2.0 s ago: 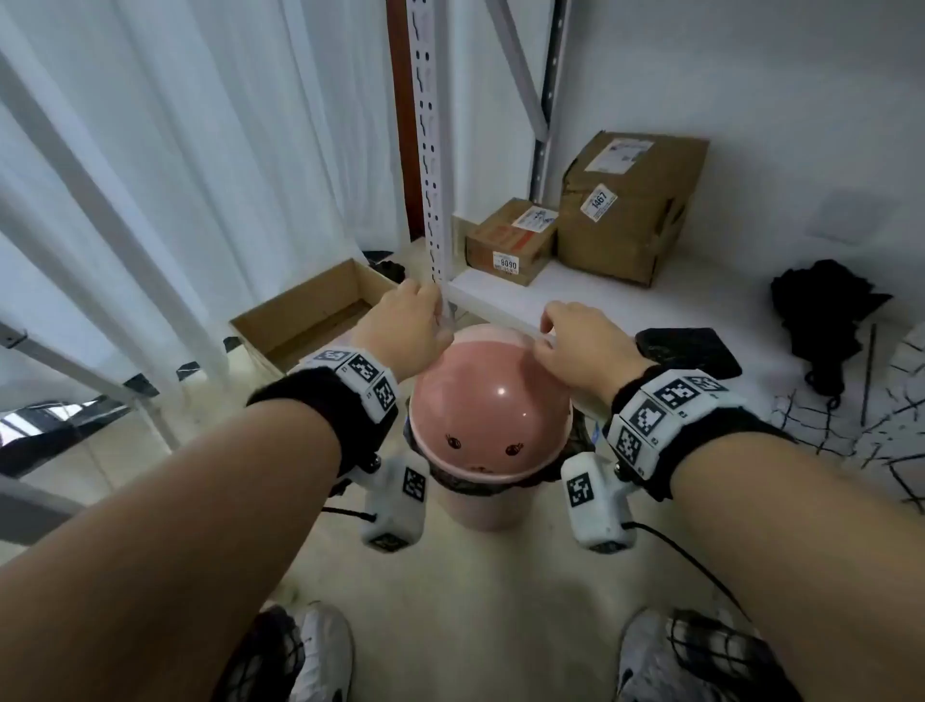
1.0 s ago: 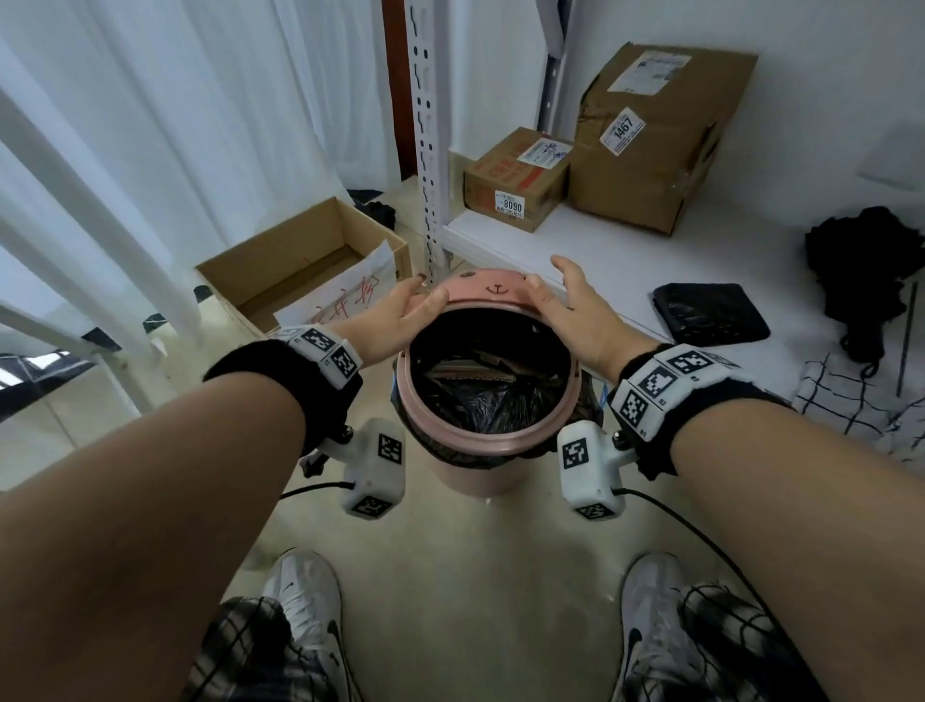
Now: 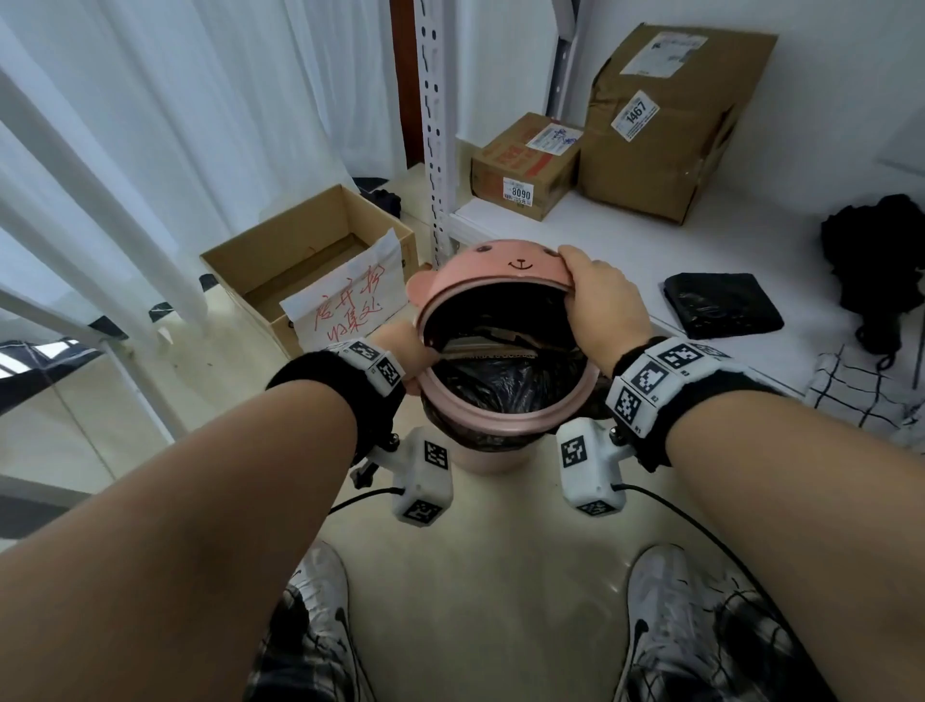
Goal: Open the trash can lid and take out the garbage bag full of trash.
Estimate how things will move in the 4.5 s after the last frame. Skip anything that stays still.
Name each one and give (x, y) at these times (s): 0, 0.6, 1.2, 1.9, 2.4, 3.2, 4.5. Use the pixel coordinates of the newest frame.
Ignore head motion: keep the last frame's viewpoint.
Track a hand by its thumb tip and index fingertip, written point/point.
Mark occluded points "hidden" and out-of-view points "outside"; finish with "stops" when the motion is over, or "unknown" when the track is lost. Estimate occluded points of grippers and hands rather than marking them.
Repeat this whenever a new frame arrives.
pink bear-face trash can lid: (506, 316) (531, 280) (564, 276) (595, 290) (606, 286) (593, 285) (602, 287)
pink trash can body: (497, 446) (501, 415) (499, 406) (511, 401) stops
black garbage bag with blue drawstring: (506, 369) (531, 313) (541, 297) (548, 310) (561, 298) (545, 310) (557, 302)
left hand: (436, 351)/(429, 363) (471, 317)/(465, 332) (511, 357)/(465, 290) (529, 382)/(488, 287) (534, 376)/(501, 291) (509, 330)/(491, 336) (500, 330)/(494, 337)
right hand: (575, 290)/(561, 250) (504, 370)/(509, 355) (502, 349)/(527, 335) (514, 329)/(540, 335) (521, 326)/(539, 313) (515, 348)/(544, 339) (519, 343)/(533, 333)

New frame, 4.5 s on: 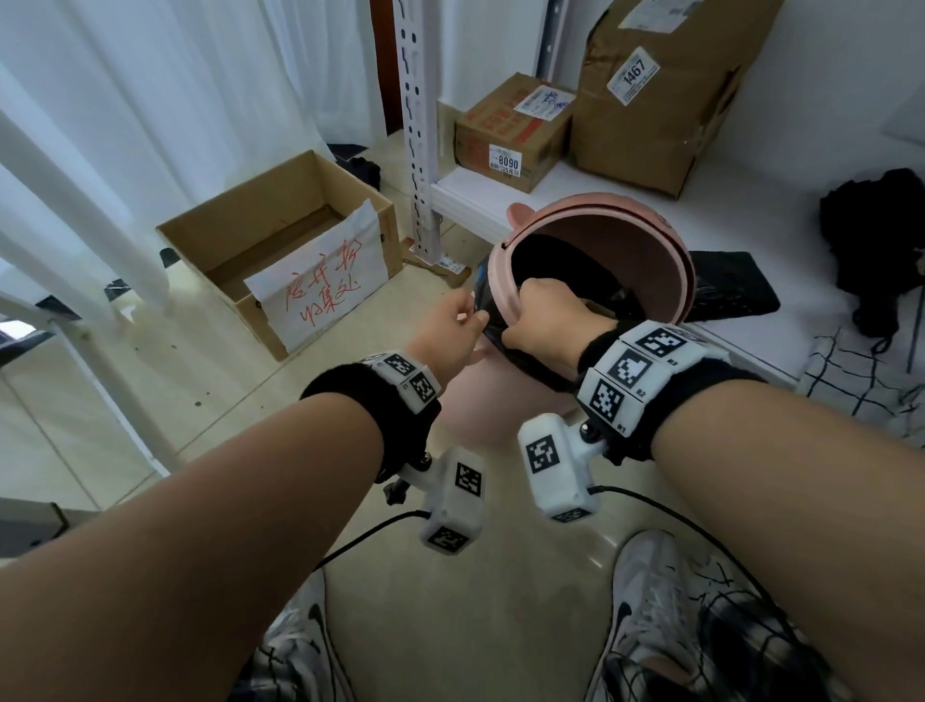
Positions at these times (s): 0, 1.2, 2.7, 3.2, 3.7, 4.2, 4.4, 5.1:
pink bear-face trash can lid: (596, 266) (576, 242) (489, 256) (483, 258) (471, 254) (519, 280) (544, 309) (588, 339)
pink trash can body: (499, 394) (504, 365) (497, 424) (492, 430) (489, 433) (482, 464) (475, 487) (490, 505)
black garbage bag with blue drawstring: (546, 282) (514, 302) (500, 288) (496, 300) (477, 348) (513, 377) (518, 402) (519, 412)
left hand: (484, 313)/(478, 320) (520, 387)/(459, 284) (503, 357)/(485, 327) (490, 353)/(481, 334) (474, 343)/(461, 323) (478, 358)/(485, 334) (475, 369)/(482, 326) (504, 442)/(461, 353)
right hand: (505, 327)/(520, 316) (502, 307)/(522, 285) (500, 364)/(509, 335) (486, 362)/(501, 334) (474, 330)/(484, 315) (476, 371)/(503, 348) (466, 379)/(492, 355) (483, 397)/(526, 382)

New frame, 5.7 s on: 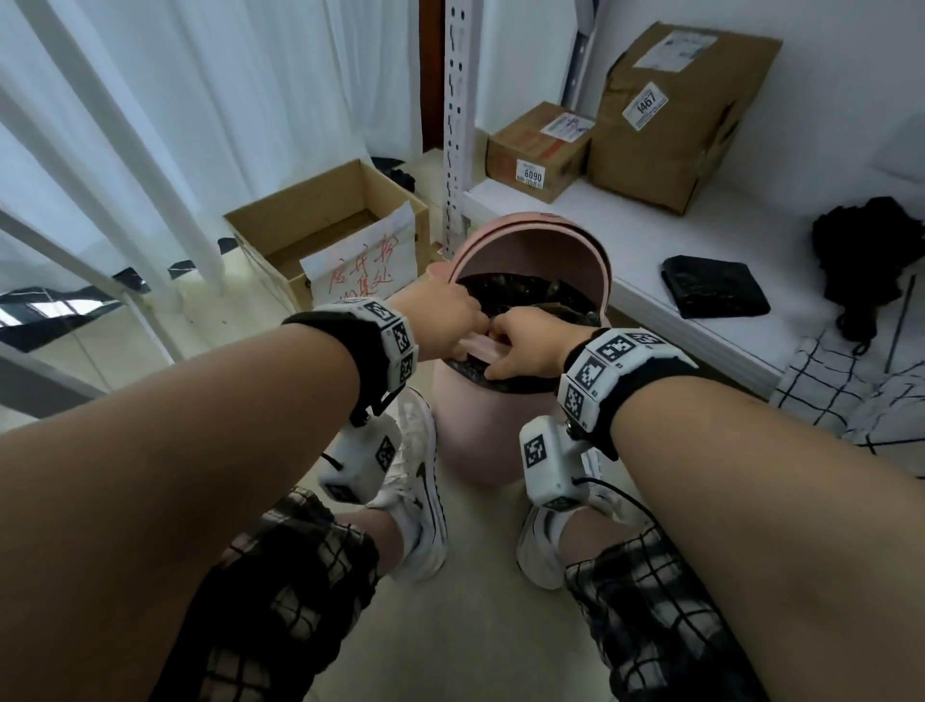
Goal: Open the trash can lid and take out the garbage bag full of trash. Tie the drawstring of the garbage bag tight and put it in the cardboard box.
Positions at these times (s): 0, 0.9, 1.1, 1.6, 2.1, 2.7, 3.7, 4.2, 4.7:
pink bear-face trash can lid: (529, 272) (530, 281) (535, 282) (565, 253) (586, 220) (439, 158) (366, 348) (362, 354) (366, 374)
pink trash can body: (488, 417) (489, 417) (490, 418) (497, 416) (507, 431) (497, 406) stops
black garbage bag with blue drawstring: (523, 307) (521, 310) (526, 311) (502, 333) (524, 359) (509, 344) stops
left hand: (467, 352)/(480, 330) (474, 343)/(436, 354) (474, 347)/(457, 333) (468, 315)/(456, 338) (464, 355)/(464, 359) (431, 277)/(433, 233) (404, 424)/(394, 420) (387, 393)/(386, 390) (369, 437)/(359, 424)
right hand: (483, 373)/(496, 355) (490, 374)/(509, 361) (496, 384)/(512, 368) (504, 343)/(514, 317) (525, 325)/(554, 300) (462, 285)/(464, 276) (444, 307)/(453, 290) (443, 310)/(451, 297) (439, 402)/(446, 364)

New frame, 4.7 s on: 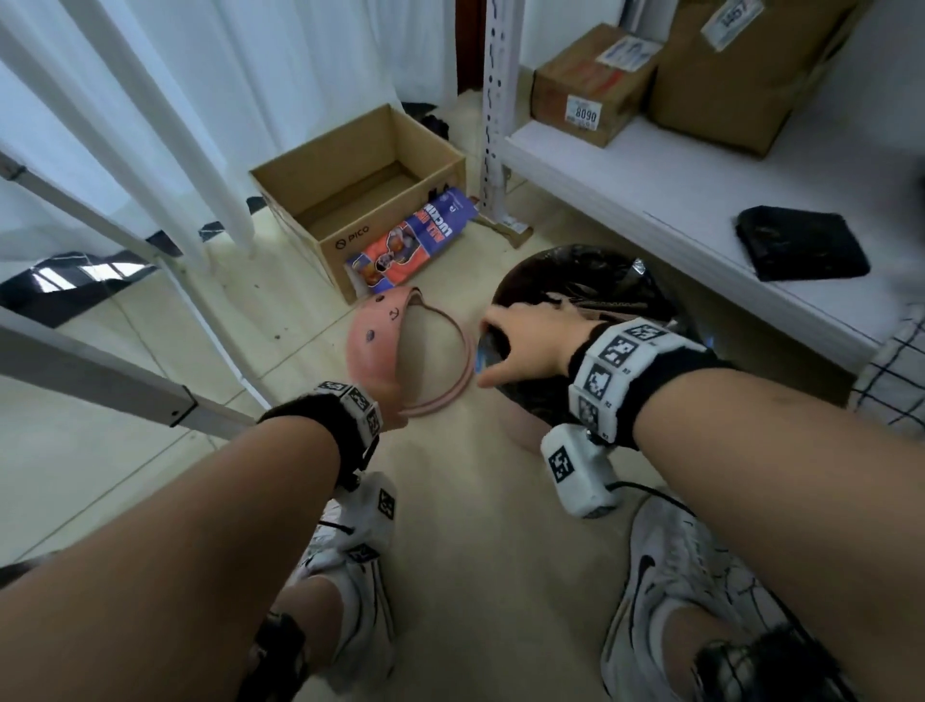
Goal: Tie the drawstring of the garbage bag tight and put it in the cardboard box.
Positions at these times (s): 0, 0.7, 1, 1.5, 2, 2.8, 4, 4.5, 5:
pink bear-face trash can lid: (405, 347) (415, 325) (409, 368) (439, 388) stops
black garbage bag with blue drawstring: (593, 318) (593, 318) (593, 318) (593, 318) (593, 318) (578, 306) (587, 300) (563, 302) (557, 302)
left hand: (407, 411)/(396, 396) (411, 345)/(369, 294) (378, 378)/(373, 339) (431, 305)/(407, 289) (592, 214)/(580, 199) (477, 270)/(455, 286) (498, 198)/(488, 195) (507, 244)/(472, 224) (476, 196)/(474, 203)
right hand: (483, 378)/(489, 335) (498, 299)/(487, 253) (504, 305)/(488, 269) (484, 321)/(478, 292) (682, 231)/(669, 222) (638, 294)/(666, 299) (687, 193)/(669, 187) (594, 221)/(622, 186) (642, 238)/(629, 240)

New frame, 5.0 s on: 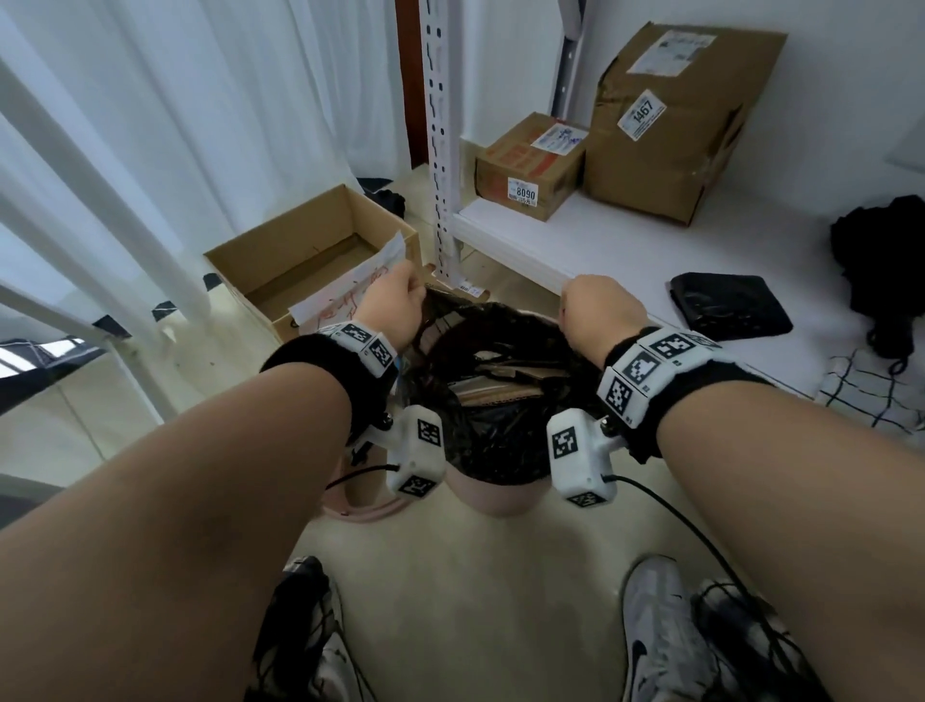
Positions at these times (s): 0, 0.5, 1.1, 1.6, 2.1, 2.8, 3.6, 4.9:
black garbage bag with blue drawstring: (497, 388) (490, 391) (495, 394) (507, 390) (520, 382) (521, 413) (529, 405) (553, 446)
left hand: (418, 282)/(417, 288) (445, 302)/(441, 303) (464, 298)/(455, 302) (442, 284)/(431, 288) (419, 316)/(415, 334) (412, 297)/(406, 309) (416, 217)/(421, 239) (572, 236)/(573, 237)
right hand: (577, 316)/(568, 316) (538, 340)/(541, 335) (516, 316)/(506, 313) (572, 341)/(582, 323) (603, 332)/(610, 342) (641, 288)/(659, 308) (636, 275)/(634, 291) (571, 298)/(553, 258)

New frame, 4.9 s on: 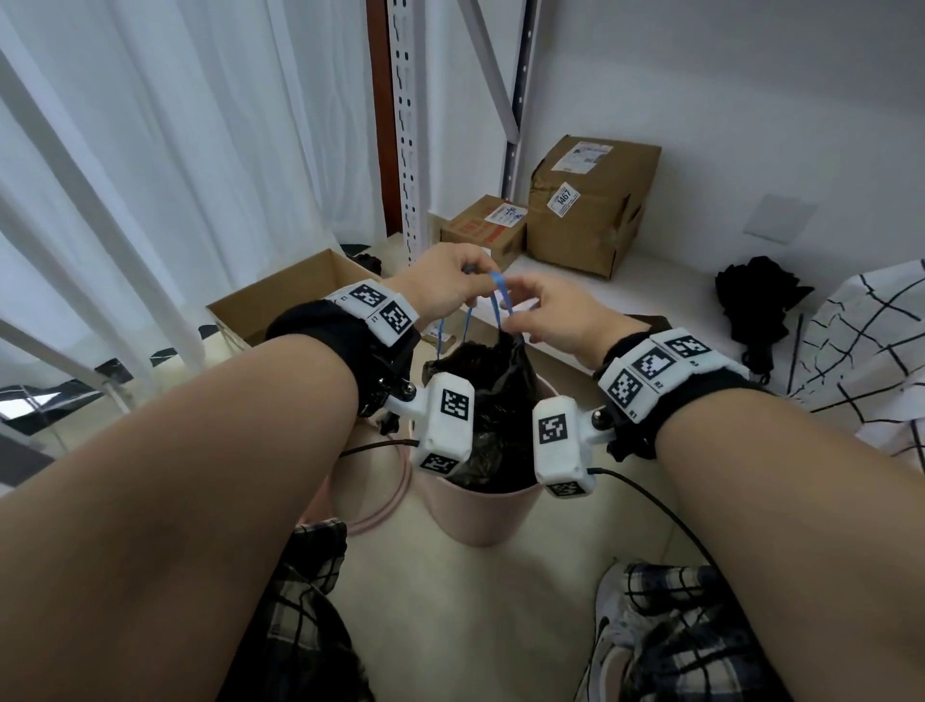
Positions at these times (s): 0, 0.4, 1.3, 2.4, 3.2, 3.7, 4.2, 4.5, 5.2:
black garbage bag with blue drawstring: (491, 412) (488, 411) (472, 417) (485, 431) (481, 427) (488, 417) stops
left hand: (500, 279)/(500, 280) (432, 237)/(448, 250) (396, 240)/(409, 236) (477, 458)/(475, 397) (475, 340)/(466, 374) (486, 303)/(486, 317) (427, 237)/(456, 256) (431, 236)/(443, 268) (502, 296)/(480, 327)
right hand: (503, 319)/(491, 295) (511, 357)/(517, 364) (474, 331)/(488, 357) (483, 439)/(481, 396) (481, 346)/(481, 369) (488, 316)/(486, 339) (517, 280)/(508, 306) (517, 269)/(507, 289) (486, 290)/(491, 318)

